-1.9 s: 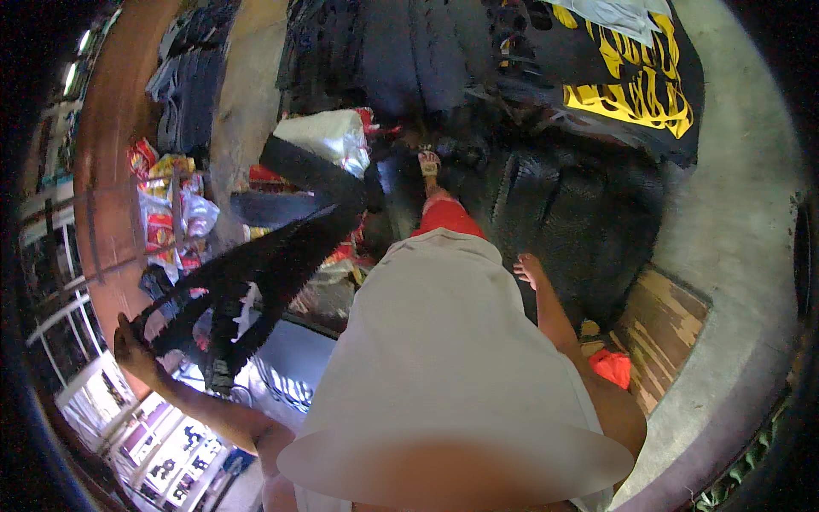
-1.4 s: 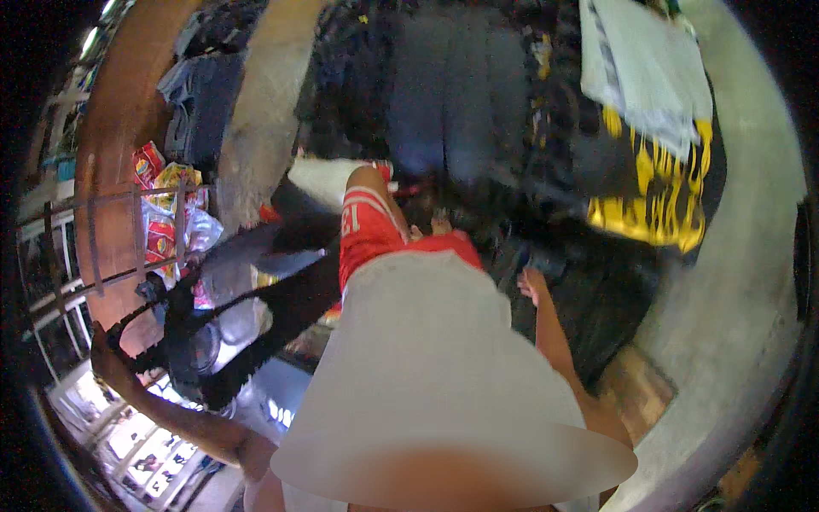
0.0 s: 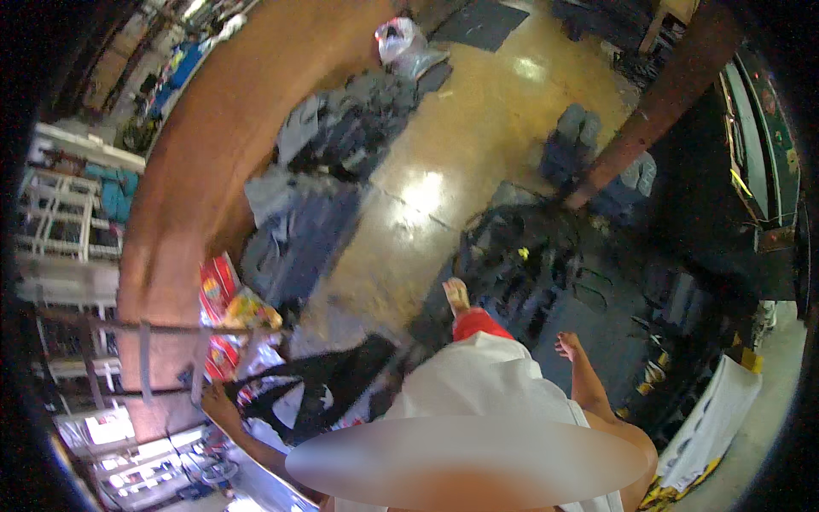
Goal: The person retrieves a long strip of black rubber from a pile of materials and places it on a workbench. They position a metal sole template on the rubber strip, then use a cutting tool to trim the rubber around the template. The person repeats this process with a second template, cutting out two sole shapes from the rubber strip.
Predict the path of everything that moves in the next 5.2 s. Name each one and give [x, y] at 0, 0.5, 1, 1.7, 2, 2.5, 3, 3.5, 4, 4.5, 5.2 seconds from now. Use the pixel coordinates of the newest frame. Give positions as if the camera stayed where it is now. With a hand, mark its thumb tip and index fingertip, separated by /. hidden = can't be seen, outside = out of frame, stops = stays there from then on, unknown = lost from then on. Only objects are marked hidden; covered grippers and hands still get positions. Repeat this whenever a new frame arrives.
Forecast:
black tire-tread rubber strip: [320, 384] [307, 216] [389, 31] outside outside outside outside [737, 66] [732, 107] [727, 103] [745, 122]
left hand: [212, 377]/[218, 390] [230, 201]/[232, 223] outside/[359, 10] outside outside outside unknown
right hand: [559, 332]/[557, 333] [528, 207]/[528, 211] [513, 116]/[512, 115] [540, 15]/[513, 6] [596, 11]/[581, 4] [649, 39]/[641, 25] [687, 50]/[688, 53] [738, 86]/[736, 85] [731, 120]/[722, 129] [734, 118]/[728, 118] [754, 154]/[749, 160]

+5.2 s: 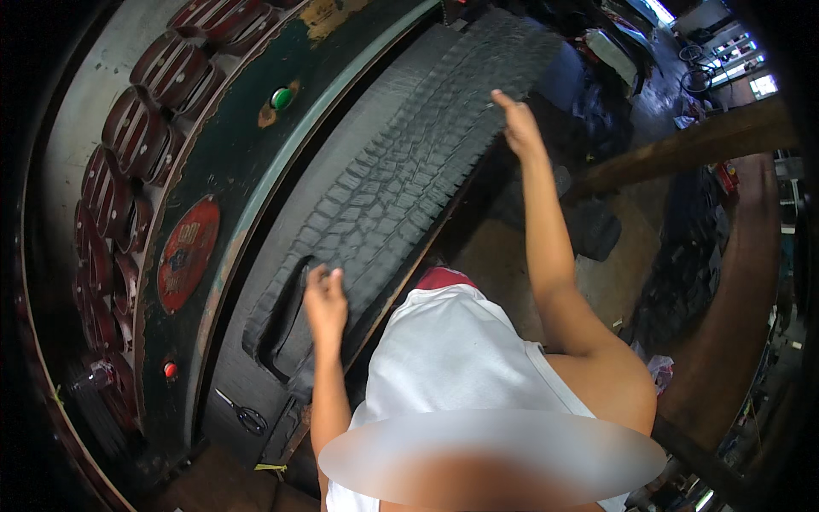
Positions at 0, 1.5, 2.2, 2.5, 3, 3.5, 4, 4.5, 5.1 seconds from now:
black tire-tread rubber strip: [403, 186] [396, 203] [383, 348] [356, 370] [324, 336] [318, 321] [309, 327] [319, 320] [299, 314]
left hand: [336, 270]/[325, 266] [314, 270]/[308, 275] [363, 429]/[364, 431] [390, 442]/[395, 444] [383, 400]/[379, 397] [364, 367]/[356, 363] [353, 371]/[339, 365] [358, 372]/[360, 361] [301, 347]/[311, 347]
right hand: [496, 92]/[489, 100] [450, 173]/[462, 173] [414, 278]/[416, 255] [345, 300]/[345, 277] [286, 266]/[282, 241] [342, 295]/[321, 269] [385, 350]/[366, 309] [403, 350]/[384, 301] [334, 313]/[329, 269]

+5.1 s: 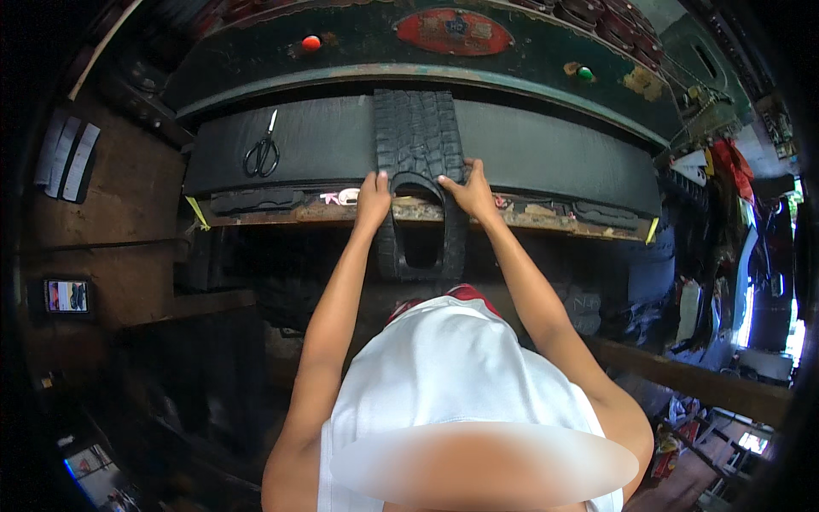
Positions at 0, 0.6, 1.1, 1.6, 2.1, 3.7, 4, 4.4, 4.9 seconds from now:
left hand: [383, 168]/[383, 180] [386, 188]/[380, 201] [388, 194]/[385, 199] [385, 186]/[380, 184] [389, 185]/[379, 185] [380, 165]/[377, 169] [377, 168]/[364, 173] [370, 192]/[369, 197] [377, 189]/[376, 195]
right hand: [441, 180]/[471, 161] [455, 173]/[468, 183] [454, 180]/[468, 187] [435, 204]/[470, 176] [435, 203]/[469, 176] [444, 177]/[458, 171] [436, 206]/[461, 187] [441, 232]/[455, 197] [447, 234]/[461, 193]

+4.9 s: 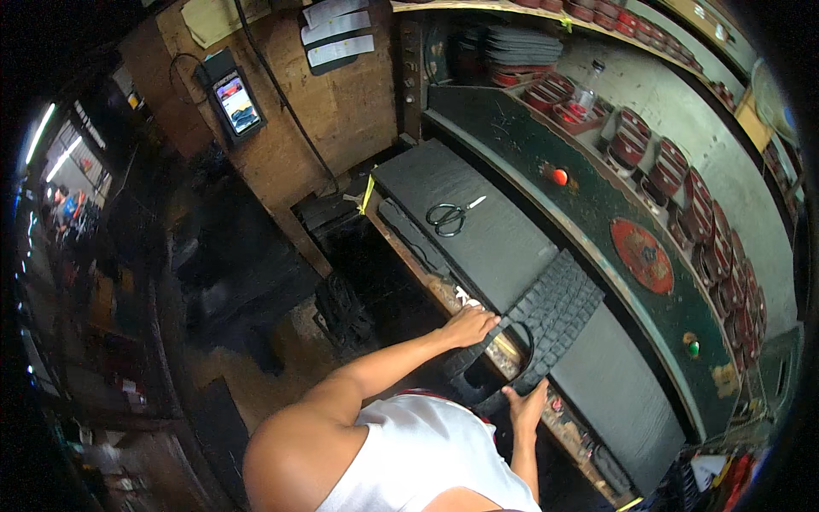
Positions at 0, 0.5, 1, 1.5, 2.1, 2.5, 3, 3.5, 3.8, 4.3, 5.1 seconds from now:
black tire-tread rubber strip: [544, 320] [544, 325] [546, 333] [526, 327] [526, 328] [523, 345] [531, 343] [526, 336] stops
metal sole-shaped cutting die: hidden hidden hidden [727, 249] [712, 283] [621, 284] [568, 303] [559, 309] stops
left hand: [497, 319]/[490, 321] [488, 328]/[481, 334] [485, 335]/[475, 340] [702, 253]/[697, 249] [710, 284]/[725, 278] [562, 351]/[586, 309] [535, 356]/[548, 329] [546, 301]/[547, 276] [542, 299]/[546, 276] [538, 298]/[544, 277] [550, 291]/[542, 276]
right hand: [504, 392]/[540, 375] [497, 408]/[539, 390] [490, 411]/[531, 401] [482, 399]/[516, 391] [484, 400]/[518, 392] [482, 405]/[515, 396] [485, 411]/[516, 401] [525, 360]/[572, 325] [524, 362]/[569, 324] [523, 363]/[568, 323] [530, 361]/[570, 321]

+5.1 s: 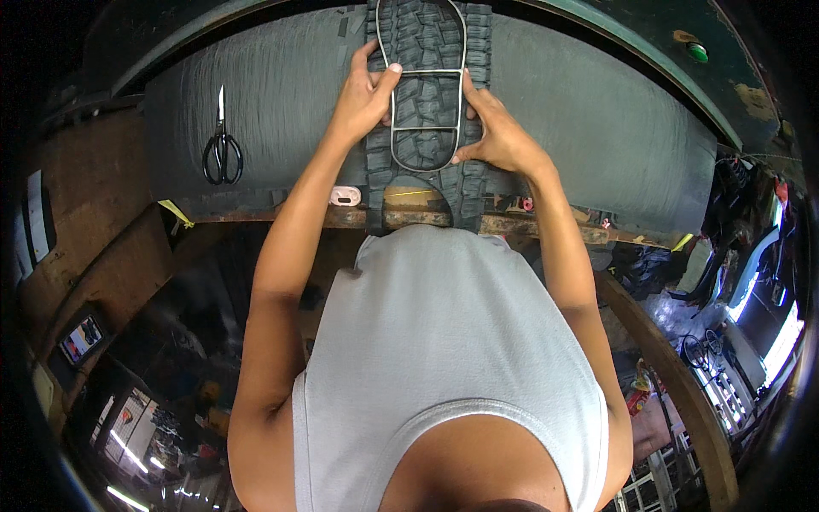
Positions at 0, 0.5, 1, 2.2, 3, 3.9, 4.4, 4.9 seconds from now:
metal sole-shaped cutting die: [425, 77] [426, 77] [425, 79] [425, 81] [424, 104] stops

